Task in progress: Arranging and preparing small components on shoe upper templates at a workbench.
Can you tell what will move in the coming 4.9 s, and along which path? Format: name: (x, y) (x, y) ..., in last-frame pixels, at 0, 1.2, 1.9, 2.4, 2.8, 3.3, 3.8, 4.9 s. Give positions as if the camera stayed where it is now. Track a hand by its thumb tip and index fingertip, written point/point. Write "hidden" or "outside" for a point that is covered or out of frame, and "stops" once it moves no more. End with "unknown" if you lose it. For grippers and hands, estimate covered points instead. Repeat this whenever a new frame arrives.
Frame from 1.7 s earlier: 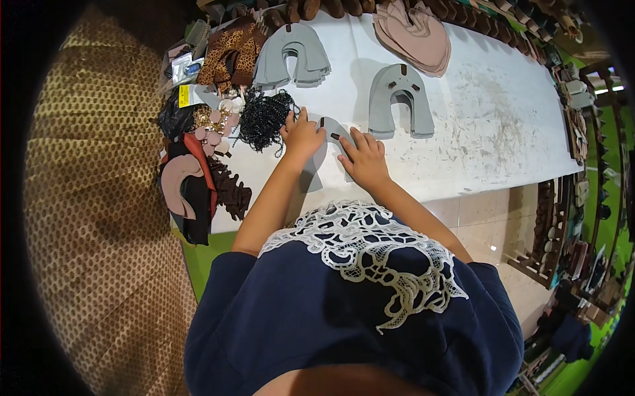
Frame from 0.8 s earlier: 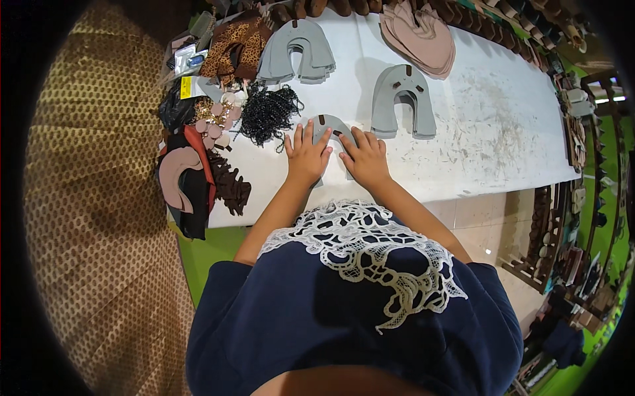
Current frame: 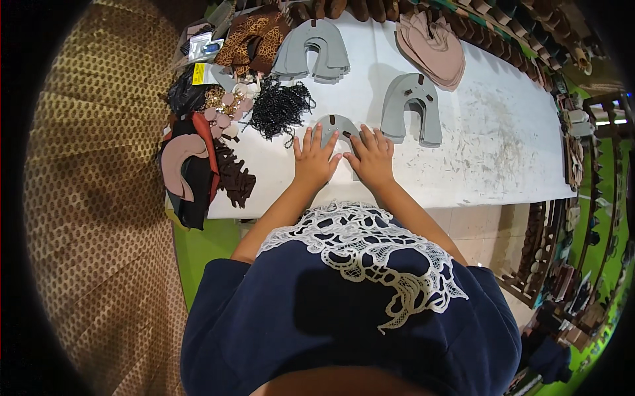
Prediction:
small dark brown strip: hidden hidden hidden hidden (249, 172) (252, 163) (257, 159) (328, 139)
left hand: (339, 156)/(337, 133) (339, 154)/(336, 132) (303, 169)/(299, 157) (230, 182)/(230, 176) (239, 181)/(238, 174) (243, 172)/(241, 171) (255, 163)/(253, 160) (318, 144)/(315, 143)
right hand: (348, 155)/(352, 136) (348, 153)/(350, 135) (319, 164)/(316, 158) (261, 176)/(250, 170) (257, 173)/(253, 170) (261, 163)/(259, 158) (262, 163)/(262, 159) (336, 137)/(334, 130)

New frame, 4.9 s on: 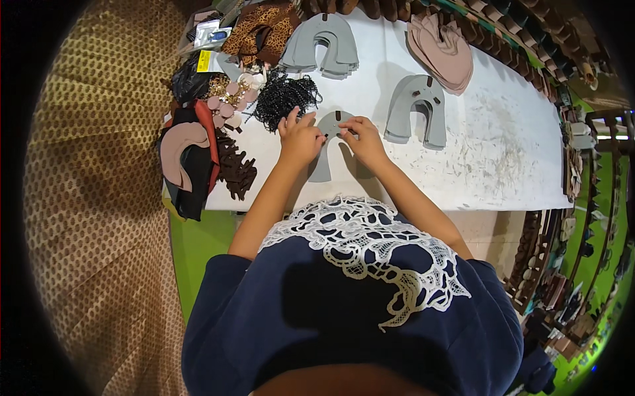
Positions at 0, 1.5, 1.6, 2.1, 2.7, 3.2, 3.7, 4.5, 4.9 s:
left hand: (322, 139)/(319, 138) (322, 132)/(320, 132) (322, 132)/(320, 131) (324, 142)/(330, 132) (321, 145)/(328, 132) (331, 154)/(328, 133) (331, 155)/(326, 138) unknown
right hand: (341, 134)/(339, 126) (343, 123)/(346, 113) (343, 122)/(347, 113) (333, 132)/(341, 120) (329, 128)/(338, 124) (331, 124)/(334, 125) (333, 125)/(335, 123) (331, 121)/(336, 117) (340, 118)/(341, 113)

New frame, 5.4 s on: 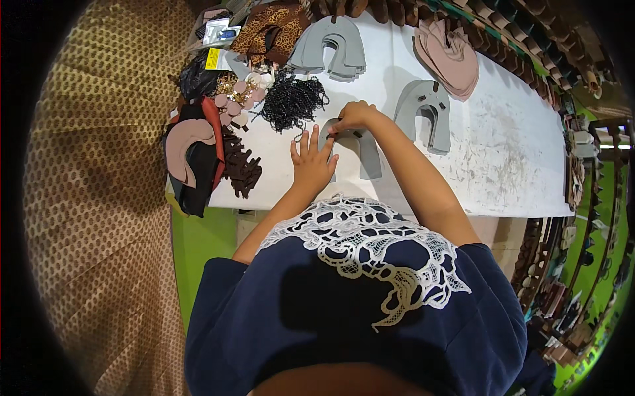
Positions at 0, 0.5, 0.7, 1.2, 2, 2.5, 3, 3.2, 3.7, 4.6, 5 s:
gray U-shaped shoe upper: (343, 133) (344, 133) (343, 133) (343, 128) (343, 128) (343, 128) (343, 128) (343, 128) (343, 128) (352, 131) (414, 128)
small dark brown strip: (331, 135) (335, 133) (335, 132) (332, 133) (332, 133) (331, 133) (331, 133) (331, 133) (331, 133) (337, 135) (397, 133)
left hand: (335, 158)/(332, 134) (335, 156)/(331, 133) (335, 155)/(331, 132) (329, 141)/(328, 134) (329, 139)/(326, 137) (327, 145)/(324, 136) (328, 145)/(325, 134) (328, 145)/(325, 134) (330, 147)/(331, 135) (330, 135)/(324, 134) (388, 131)/(380, 129)
right hand: (328, 133)/(344, 125) (339, 133)/(345, 124) (341, 132)/(346, 120) (358, 140)/(357, 134) (360, 144)/(364, 132) (359, 144)/(363, 132) (360, 144)/(364, 133) (359, 144)/(363, 133) (359, 144)/(358, 132) (378, 139)/(380, 135) (437, 139)/(440, 139)

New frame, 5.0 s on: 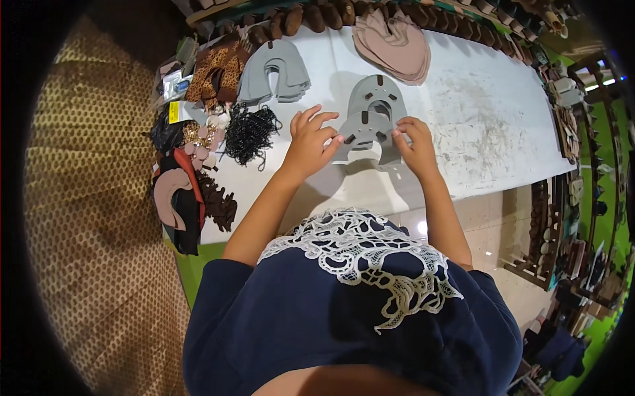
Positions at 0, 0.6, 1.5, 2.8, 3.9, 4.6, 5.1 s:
gray U-shaped shoe upper: (364, 130) (379, 92) stops
gray U-shaped shoe upper: hidden hidden hidden (274, 54) (306, 142) stops
small dark brown strip: (349, 139) (367, 96) hidden hidden (368, 96) stops
left hand: (340, 139)/(333, 140) (358, 96)/(353, 86) (369, 112)/(371, 88) (253, 93)/(252, 89) (316, 170)/(304, 146) (277, 190)/(273, 185) (225, 207)/(222, 201)
right hand: (394, 133)/(398, 132) (400, 95)/(404, 89) (370, 111)/(375, 88) (318, 79)/(314, 75) (315, 172)/(313, 146) (300, 174)/(303, 159) (244, 195)/(240, 191)

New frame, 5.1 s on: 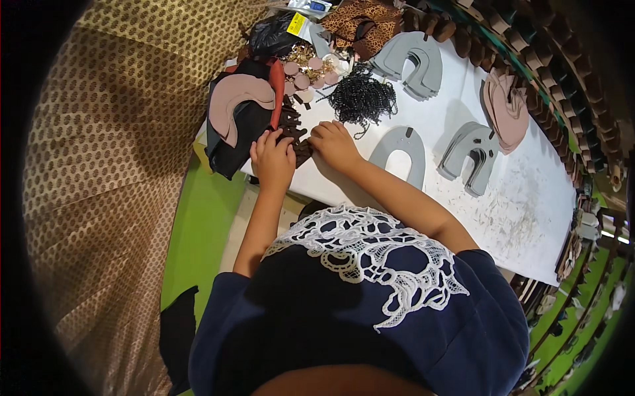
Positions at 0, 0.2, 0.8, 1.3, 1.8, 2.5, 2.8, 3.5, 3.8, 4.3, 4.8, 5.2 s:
gray U-shaped shoe upper: (403, 142) (403, 142) (403, 142) (403, 142) (402, 141) (409, 143) (411, 145) stops
small dark brown strip: (307, 145) (310, 145) (365, 154) (402, 161) (408, 150) (408, 149) (407, 150) (408, 152) (407, 151) stops
left hand: (290, 147)/(290, 140) (298, 149)/(298, 140) (360, 156)/(358, 152) (395, 164)/(394, 158) (391, 151)/(391, 131) (397, 144)/(394, 136) (400, 148)/(397, 141) (398, 153)/(400, 145) (398, 153)/(399, 144) (396, 148)/(398, 141) stops
right hand: (316, 148)/(313, 141) (319, 148)/(318, 141) (369, 156)/(372, 152) (405, 159)/(403, 158) (410, 152)/(410, 150) (408, 159)/(409, 152) (406, 160)/(408, 151) (405, 171)/(412, 157) (405, 170)/(412, 156) (405, 169)/(410, 154) stops

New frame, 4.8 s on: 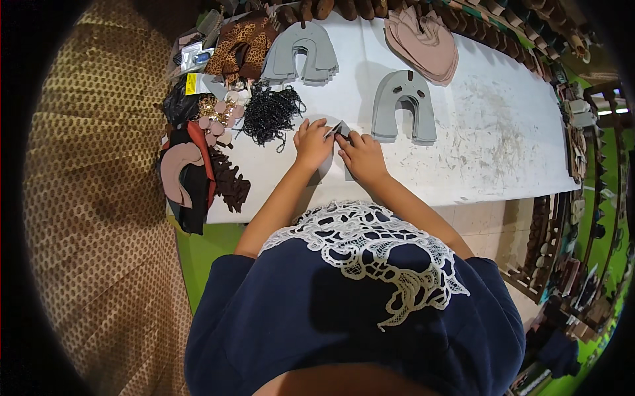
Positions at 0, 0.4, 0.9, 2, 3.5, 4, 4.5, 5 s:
gray U-shaped shoe upper: (340, 130) (339, 131) (341, 140) (337, 133) (335, 128) (330, 127) stops
left hand: (331, 137)/(331, 130) (331, 136)/(332, 130) (335, 158)/(336, 136) (331, 132)/(328, 132) (327, 134)/(320, 125) (332, 151)/(333, 130) (325, 160)/(317, 136) (288, 176)/(274, 158)
right hand: (341, 152)/(339, 137) (342, 151)/(340, 136) (348, 158)/(350, 148) (346, 155)/(347, 140) (345, 155)/(341, 138) (346, 155)/(342, 136) (348, 156)/(346, 143) (299, 172)/(294, 167)

